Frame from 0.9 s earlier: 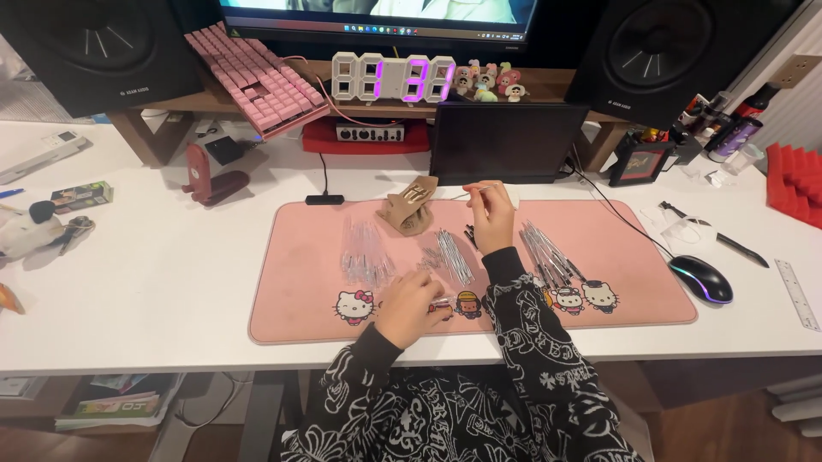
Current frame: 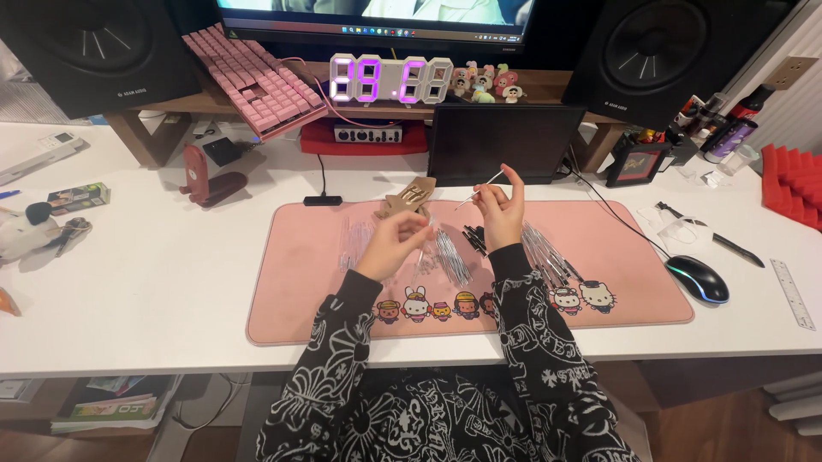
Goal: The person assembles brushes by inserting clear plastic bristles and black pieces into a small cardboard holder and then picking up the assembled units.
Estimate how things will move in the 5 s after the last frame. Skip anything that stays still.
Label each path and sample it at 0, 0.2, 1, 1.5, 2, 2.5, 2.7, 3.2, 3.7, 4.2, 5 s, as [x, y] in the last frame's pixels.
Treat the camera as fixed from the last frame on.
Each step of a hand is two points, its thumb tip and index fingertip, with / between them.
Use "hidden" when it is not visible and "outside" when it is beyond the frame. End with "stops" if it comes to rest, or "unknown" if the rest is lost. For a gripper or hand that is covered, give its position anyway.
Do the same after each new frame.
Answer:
thin pen ink refill: [480, 189] [477, 192] [458, 199] [454, 202] [449, 207] [438, 223] [435, 226] [429, 235] [421, 245] [419, 246] [413, 245]
left hand: [431, 232]/[429, 221] [434, 235]/[436, 230] [432, 239]/[438, 234] [429, 239]/[435, 233] [429, 239]/[436, 237] [430, 239]/[436, 238] [429, 240]/[435, 237] [429, 239]/[435, 234] [426, 234]/[431, 230] [423, 232]/[428, 227] [419, 226]/[422, 220]
right hand: [484, 187]/[505, 166] [481, 188]/[500, 165] [461, 194]/[477, 167] [459, 196]/[472, 170] [456, 198]/[465, 174] [451, 201]/[452, 186] [449, 202]/[450, 189] [442, 206]/[438, 201] [431, 214]/[426, 210] [429, 216]/[425, 211] [426, 229]/[421, 208]

